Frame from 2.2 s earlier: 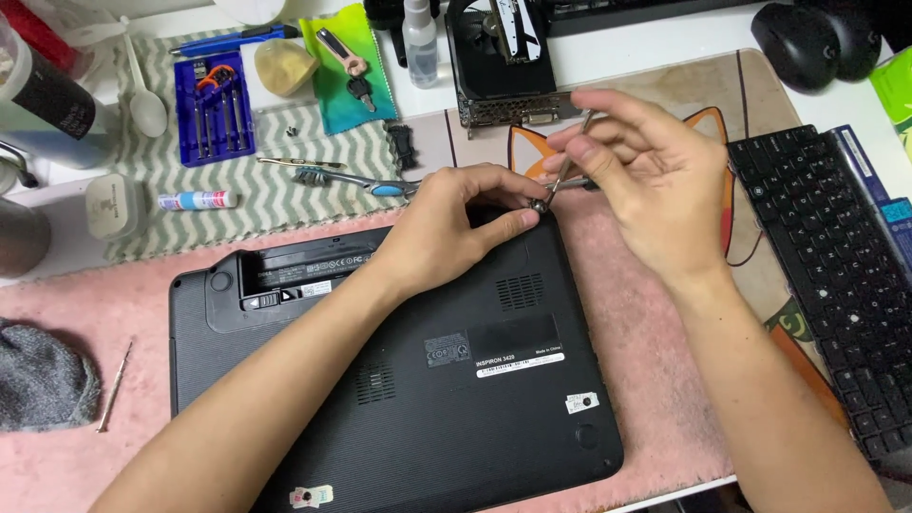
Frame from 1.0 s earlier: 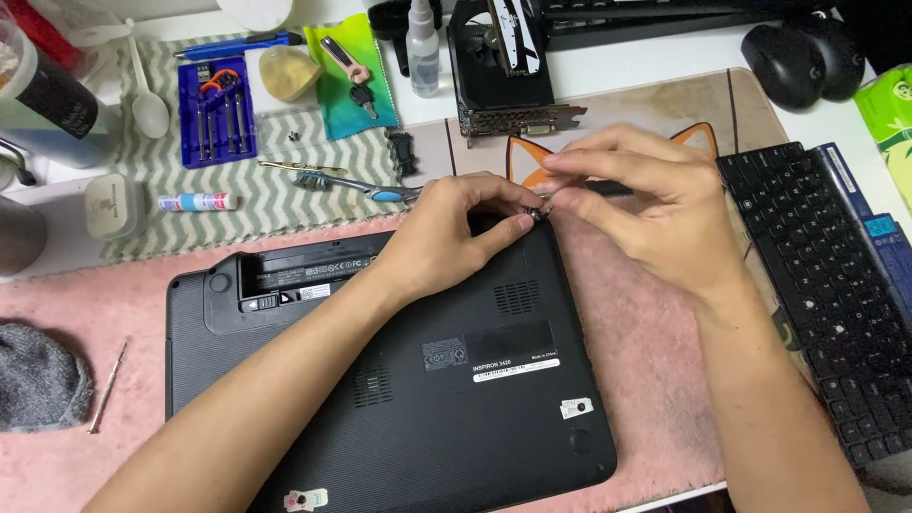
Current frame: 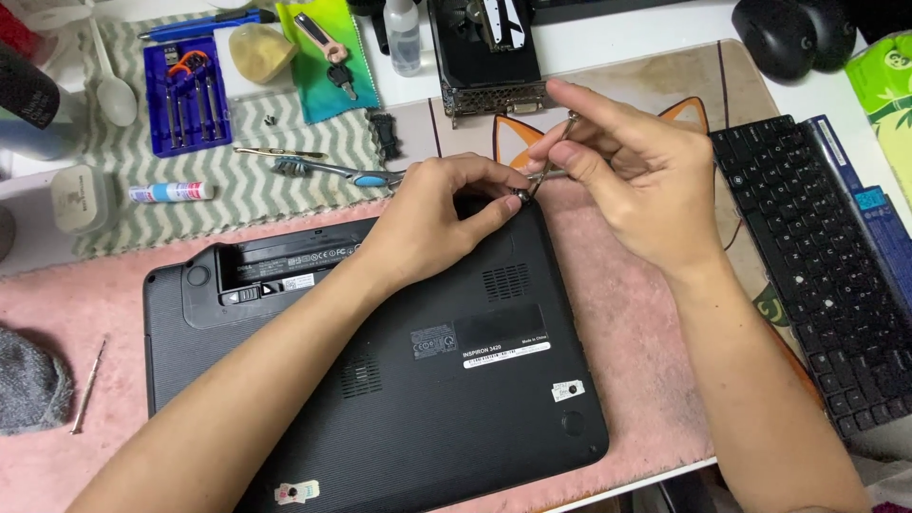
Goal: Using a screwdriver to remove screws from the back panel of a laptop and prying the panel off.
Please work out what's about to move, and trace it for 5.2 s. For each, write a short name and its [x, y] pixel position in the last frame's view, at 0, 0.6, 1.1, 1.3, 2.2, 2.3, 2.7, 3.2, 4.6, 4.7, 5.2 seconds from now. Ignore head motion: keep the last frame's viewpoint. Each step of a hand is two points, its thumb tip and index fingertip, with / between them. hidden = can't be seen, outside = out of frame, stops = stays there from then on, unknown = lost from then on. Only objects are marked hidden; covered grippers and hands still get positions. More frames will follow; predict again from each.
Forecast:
thin silver precision screwdriver: [551, 154] [603, 118] [595, 114] [611, 100] [97, 231] [89, 242] [102, 240] [111, 243] [28, 266] [37, 276] [57, 279]
small dark metal magnet: [523, 195] [515, 180] [396, 89] [250, 123] hidden hidden hidden hidden hidden hidden hidden
left hand: [518, 204]/[530, 189] [510, 189]/[520, 175] [373, 91]/[422, 90] [208, 130]/[305, 124] [22, 237]/[47, 212] [37, 236]/[65, 214] [48, 236]/[98, 214] [62, 234]/[106, 207] [68, 266]/[79, 259] [64, 264]/[75, 258] [89, 285]/[117, 260]
right hand: [548, 153]/[548, 88] [615, 91]/[633, 35] [602, 96]/[623, 41] [622, 78]/[643, 22] [88, 237]/[90, 204] [78, 246]/[80, 214] [99, 241]/[86, 213] [108, 252]/[97, 227] [31, 279]/outside [42, 279]/outside [63, 275]/[13, 242]

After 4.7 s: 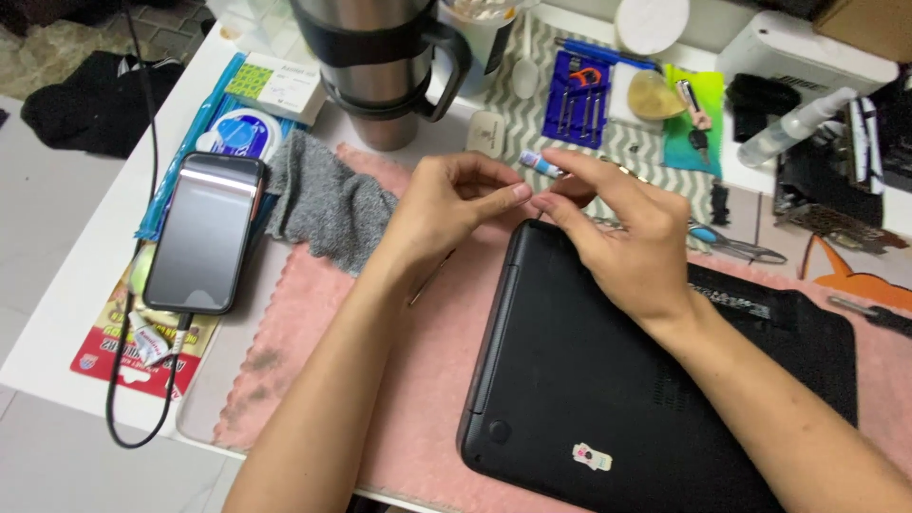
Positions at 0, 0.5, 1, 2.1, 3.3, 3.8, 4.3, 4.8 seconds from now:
thin silver precision screwdriver: [550, 198] [549, 205] [553, 197] [558, 195] [557, 200] [560, 192] [559, 191] [574, 183]
left hand: [530, 192]/[521, 189] [527, 214]/[536, 204] [531, 231]/[543, 211] [535, 226]/[548, 215] [537, 226]/[550, 214] [533, 224]/[549, 211] [532, 225]/[546, 210] [529, 220]/[545, 202]
right hand: [536, 199]/[549, 154] [543, 202]/[561, 169] [544, 195]/[562, 170] [545, 197]/[558, 155] [535, 208]/[546, 176] [543, 198]/[564, 158] [543, 200]/[560, 159] [569, 186]/[585, 134]

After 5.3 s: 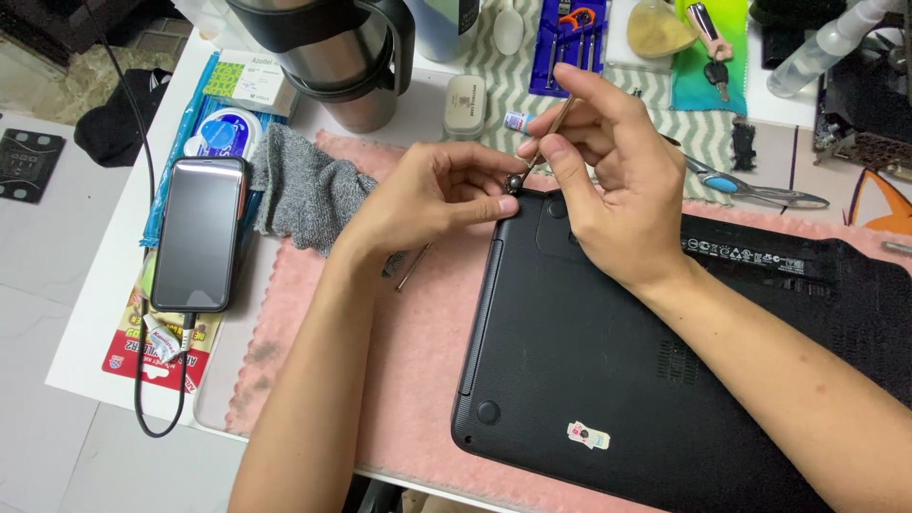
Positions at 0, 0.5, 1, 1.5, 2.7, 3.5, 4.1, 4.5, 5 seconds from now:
thin silver precision screwdriver: [549, 137] [597, 112] [537, 166] [676, 194] outside [903, 222] [888, 228] [878, 236] [880, 235]
small dark metal magnet: [514, 184] hidden hidden hidden hidden [589, 158] [557, 143] stops
left hand: [516, 212]/[528, 175] [516, 180]/[524, 164] [512, 153]/[509, 130] [598, 173]/[595, 158] [751, 252]/[780, 241] [584, 141]/[607, 172] [563, 91]/[554, 154] stops
right hand: [545, 140]/[561, 74] [601, 102]/[643, 38] [510, 171]/[505, 136] [677, 201]/[670, 181] outside/[910, 208] [907, 204]/outside [885, 210]/[893, 208] [867, 218]/[880, 222] [859, 216]/[882, 213]

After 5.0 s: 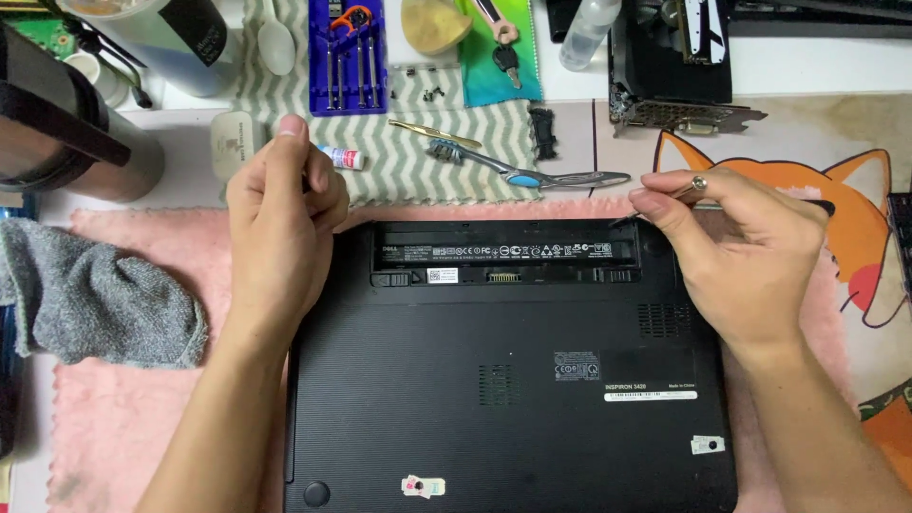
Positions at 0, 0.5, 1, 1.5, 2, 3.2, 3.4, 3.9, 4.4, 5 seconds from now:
thin silver precision screwdriver: [657, 204] [656, 208] [655, 189] [662, 192] [674, 197] [670, 182] [670, 186] [671, 183] [700, 182] [768, 167]
small dark metal magnet: [305, 182] [308, 183] [424, 193] [525, 201] [613, 209] [619, 217] [621, 216] [622, 217] [624, 220] hidden
left hand: [292, 123]/[309, 194] [293, 125]/[312, 195] [312, 126]/[336, 191] [452, 244]/[488, 145] [618, 227]/[629, 214] [614, 224]/[643, 215] [616, 224]/[643, 215] [618, 224]/[636, 214] [621, 231]/[637, 215] [616, 223]/[603, 211]
right hand: [637, 189]/[655, 181] [635, 195]/[640, 195] [664, 183]/[664, 149] [657, 188]/[681, 141] [670, 189]/[683, 151] [646, 197]/[682, 129] [651, 191]/[677, 147] [668, 186]/[679, 144] [712, 171]/[747, 109] [803, 147]/[839, 91]

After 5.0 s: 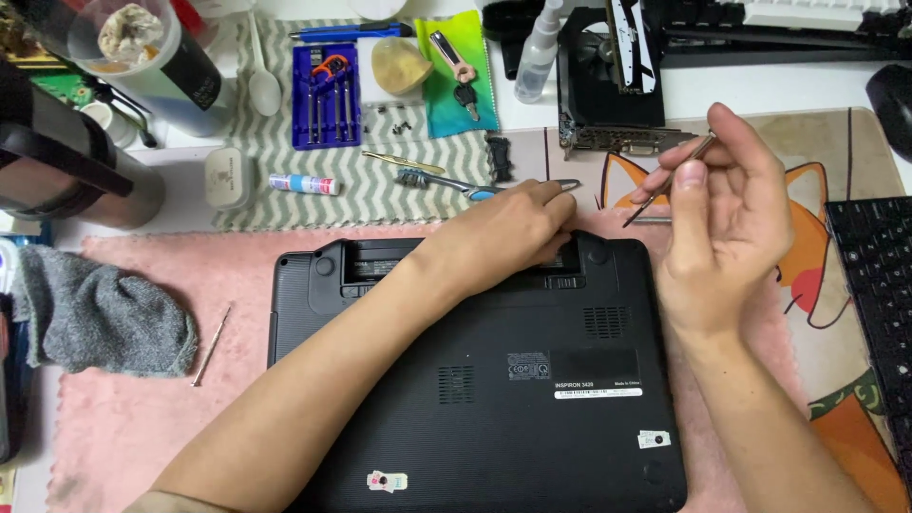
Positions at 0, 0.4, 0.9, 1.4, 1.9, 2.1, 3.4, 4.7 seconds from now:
thin silver precision screwdriver: [668, 180] [671, 178] [666, 183] [662, 186] [662, 186] [660, 187] [659, 189] [605, 207]
left hand: [566, 235]/[554, 225] [566, 231]/[550, 228] [561, 229]/[549, 230] [528, 232]/[552, 233] [541, 238]/[552, 237] [529, 231]/[550, 236] [559, 240]/[553, 239] [561, 216]/[557, 221]
right hand: [694, 162]/[713, 115] [690, 161]/[711, 115] [685, 166]/[706, 121] [678, 168]/[697, 124] [677, 168]/[697, 126] [675, 168]/[695, 127] [674, 171]/[692, 128] [595, 198]/[613, 193]

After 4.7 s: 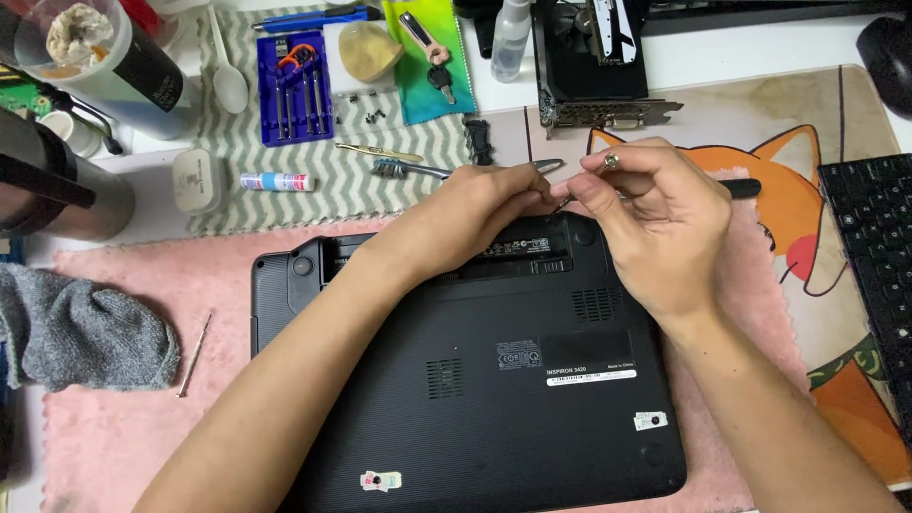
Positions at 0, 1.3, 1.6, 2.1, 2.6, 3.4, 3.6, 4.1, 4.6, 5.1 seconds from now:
thin silver precision screwdriver: [586, 185] [571, 181] [568, 186] [578, 179] [616, 149] [304, 214] [304, 211] [292, 229] [302, 219] [306, 225]
left hand: [542, 198]/[539, 203] [535, 233]/[538, 213] [545, 235]/[543, 208] [546, 225]/[536, 213] [478, 143]/[486, 143] [153, 150]/[169, 208] [171, 153]/[212, 175] [224, 168]/[228, 163] [330, 121]/[324, 110] [260, 124]/[291, 137]
right hand: [575, 176]/[594, 169] [561, 186]/[575, 120] [565, 195]/[550, 143] [559, 185]/[581, 119] [607, 139]/[626, 115] [292, 214]/[295, 192] [293, 205]/[298, 184] [283, 236]/[284, 227] [300, 226]/[267, 207] [295, 232]/[263, 196]

